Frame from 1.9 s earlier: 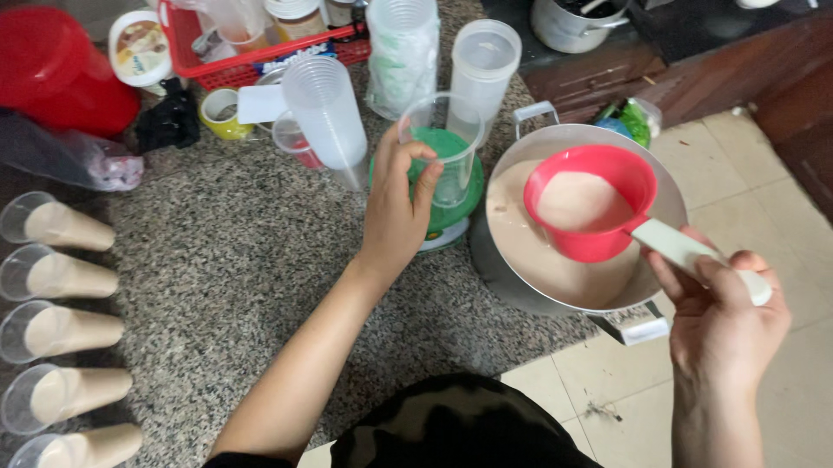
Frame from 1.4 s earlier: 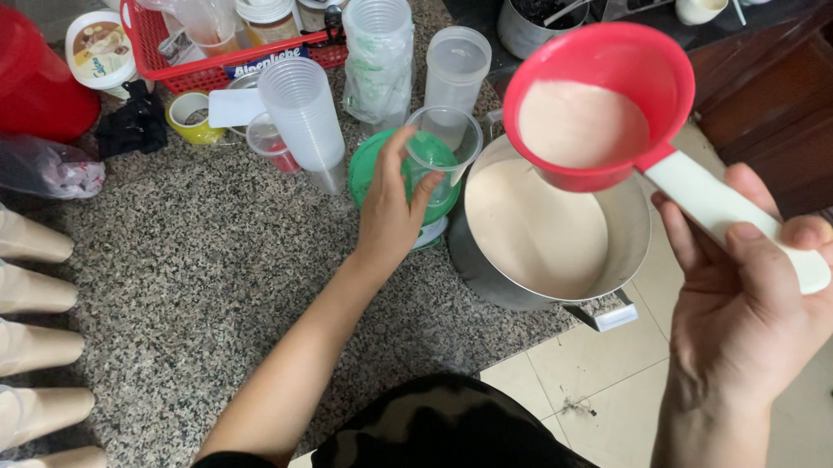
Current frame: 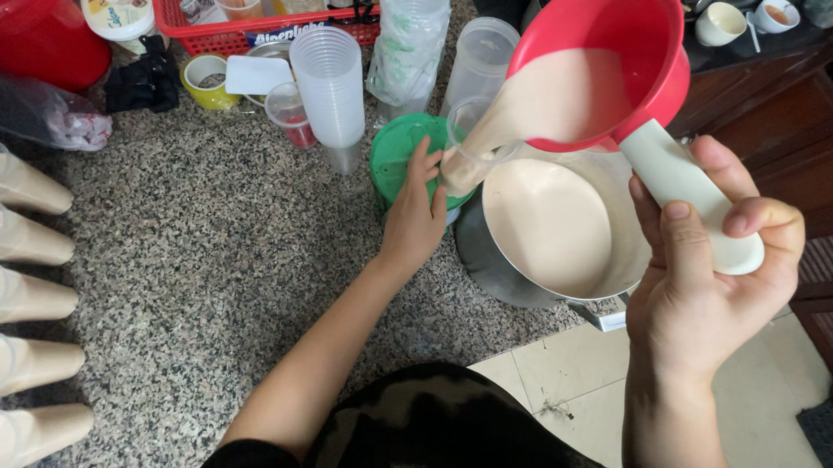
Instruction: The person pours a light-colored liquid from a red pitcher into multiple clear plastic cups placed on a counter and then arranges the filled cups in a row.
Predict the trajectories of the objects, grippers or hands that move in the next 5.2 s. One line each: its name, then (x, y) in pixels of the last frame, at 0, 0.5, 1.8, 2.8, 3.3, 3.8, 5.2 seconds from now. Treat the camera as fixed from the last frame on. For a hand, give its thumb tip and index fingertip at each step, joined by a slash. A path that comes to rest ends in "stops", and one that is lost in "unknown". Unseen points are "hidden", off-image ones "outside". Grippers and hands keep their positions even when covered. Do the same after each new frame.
red plastic scoop with white handle: (599, 73) (593, 75) (585, 91) (570, 212) (542, 223) hidden (523, 213)
clear plastic cup: (475, 146) (475, 146) (475, 146) (478, 136) (282, 212) (128, 174) (88, 156)
left hand: (443, 191)/(423, 140) (433, 193)/(418, 145) (437, 197)/(417, 143) (514, 159)/(423, 75) (316, 219)/(209, 187) (166, 169)/(104, 178) (300, 172)/(279, 163)
right hand: (679, 198)/(734, 208) (662, 197)/(712, 214) (656, 200)/(704, 216) (573, 247)/(596, 262) (456, 230)/(479, 223) (469, 216)/(489, 207) (474, 220)/(495, 209)

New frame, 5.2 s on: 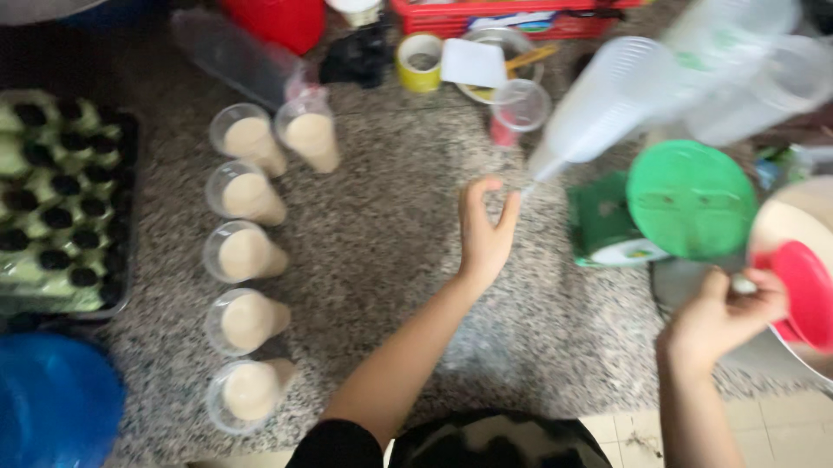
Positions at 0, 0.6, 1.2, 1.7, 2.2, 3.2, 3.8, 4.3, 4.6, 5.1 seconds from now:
red plastic scoop with white handle: (800, 294) (759, 272) (730, 284) (729, 263) outside outside outside outside outside outside
clear plastic cup: hidden (623, 87) (740, 39) (826, 189) (804, 192) (783, 189) (777, 194) stops
left hand: (520, 195)/(497, 181) (648, 102)/(572, 38) (743, 74)/outside (815, 227)/(782, 134) (784, 237)/(753, 151) (762, 237)/(730, 167) (710, 240)/(695, 175) (675, 248)/(659, 191) (675, 252)/(661, 197) (676, 254)/(668, 197)
right hand: (710, 281)/(753, 277) outside outside outside outside outside outside outside outside outside

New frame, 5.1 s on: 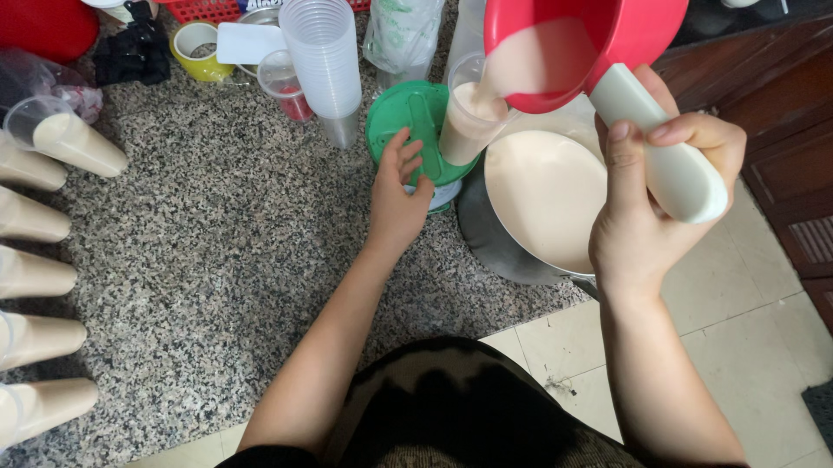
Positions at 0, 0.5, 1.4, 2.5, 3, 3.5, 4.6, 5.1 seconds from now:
red plastic scoop with white handle: (586, 47) (586, 48) (577, 163) (574, 169) (574, 169) (574, 169) (599, 170) (581, 171)
clear plastic cup: (472, 112) (472, 112) (479, 95) (214, 183) (66, 172) (55, 171) (81, 184) (81, 184)
clear plastic cup: hidden hidden hidden hidden hidden hidden (338, 18) (443, 68)
left hand: (425, 180)/(404, 129) (426, 179)/(405, 129) (497, 133)/(420, 63) (266, 190)/(138, 177) (129, 166)/(55, 189) (134, 173)/(59, 201) outside (411, 64)/(396, 31)
right hand: (622, 123)/(665, 128) (619, 123)/(657, 135) (676, 184)/(676, 183) (395, 230)/(396, 213) (317, 240)/(312, 231) (322, 236)/(317, 229) (539, 222)/(541, 225) (590, 232)/(590, 218)

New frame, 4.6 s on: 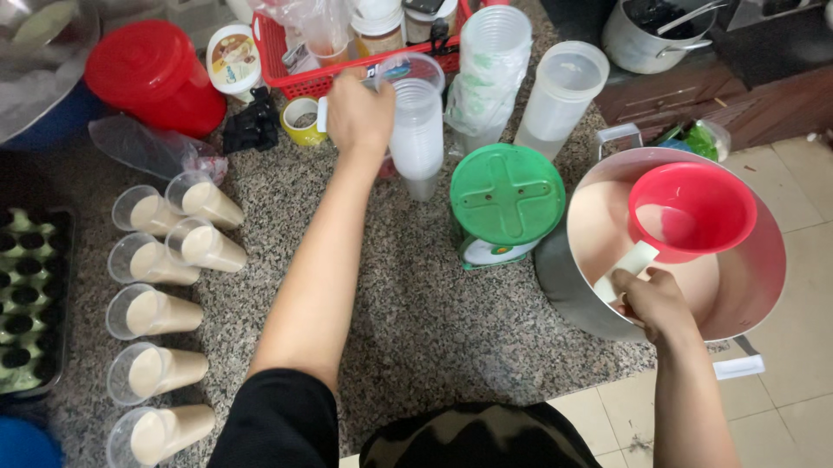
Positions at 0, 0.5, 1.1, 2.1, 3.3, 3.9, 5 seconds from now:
red plastic scoop with white handle: (687, 216) (665, 218) (631, 224) (706, 107) (674, 101) (675, 107) (674, 111)
clear plastic cup: (410, 94) (510, 140) (540, 166) (559, 167) (545, 169) stops
left hand: (386, 81)/(364, 72) (480, 142)/(466, 113) (524, 155)/(507, 137) (567, 209)/(528, 148) (525, 219)/(494, 166) (513, 219)/(487, 171) (512, 219)/(486, 172)
right hand: (618, 275)/(621, 276) (680, 289)/(678, 272) (708, 311)/(695, 300) (757, 288)/(748, 243) (694, 271)/(704, 212) (690, 272)/(705, 213) (682, 272)/(700, 210)

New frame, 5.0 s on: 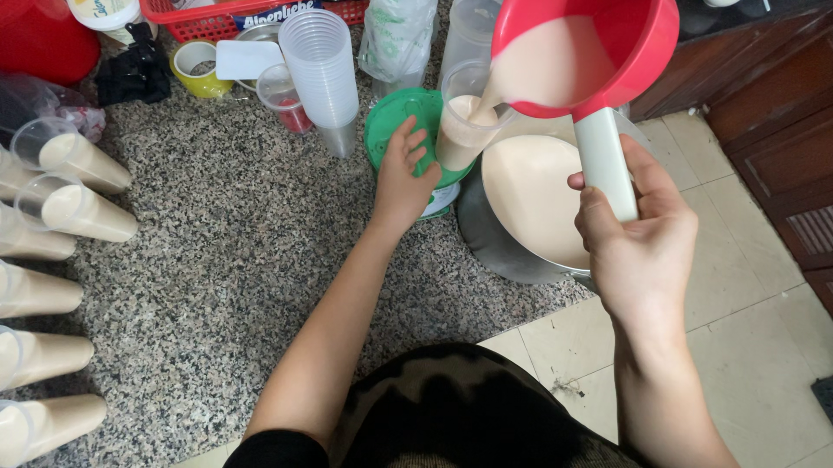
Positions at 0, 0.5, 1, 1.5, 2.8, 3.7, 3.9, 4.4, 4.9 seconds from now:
red plastic scoop with white handle: (583, 52) (584, 53) (585, 52) (586, 52) (597, 153) (539, 178) (542, 201) (535, 208) (527, 180)
clear plastic cup: (470, 117) (470, 117) (470, 117) (470, 117) (473, 105) (145, 238) (101, 255) (90, 247) (86, 257)
left hand: (438, 168)/(411, 120) (438, 168)/(412, 120) (439, 168)/(412, 120) (440, 168)/(413, 119) (504, 129)/(417, 55) (187, 223)/(74, 261) (144, 235)/(44, 271) (134, 229)/(57, 264) (271, 205)/(239, 199)
right hand: (587, 193)/(603, 135) (589, 192)/(603, 134) (585, 192)/(605, 133) (585, 189)/(605, 133) (583, 219)/(581, 208) (487, 156)/(512, 147) (487, 148)/(519, 142) (491, 159)/(499, 155) (490, 176)/(522, 166)

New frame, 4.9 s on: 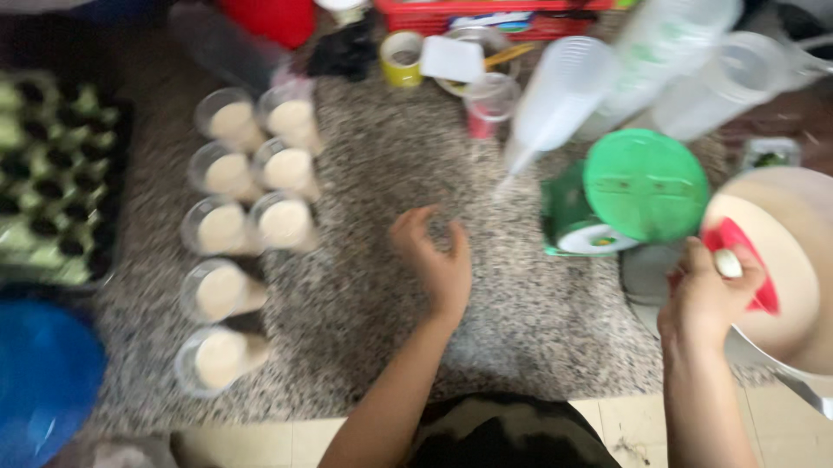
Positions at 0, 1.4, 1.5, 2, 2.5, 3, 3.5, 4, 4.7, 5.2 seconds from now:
red plastic scoop with white handle: (739, 264) (797, 316) (800, 318) (808, 323) outside outside outside outside outside outside
clear plastic cup: hidden (574, 72) (569, 66) (688, 54) (701, 168) (716, 180) (713, 185) stops
left hand: (456, 223)/(431, 212) (547, 58)/(532, 65) (543, 52)/(528, 55) (648, 63)/(636, 68) (682, 145)/(668, 163) (711, 159)/(681, 177) (701, 160)/(677, 182) (698, 164)/(675, 179) (664, 162)/(662, 174) (658, 165)/(656, 170)
right hand: (689, 246)/(734, 246) (798, 326)/(818, 321) (798, 327)/(822, 324) (824, 330)/(824, 319) outside outside outside outside outside outside

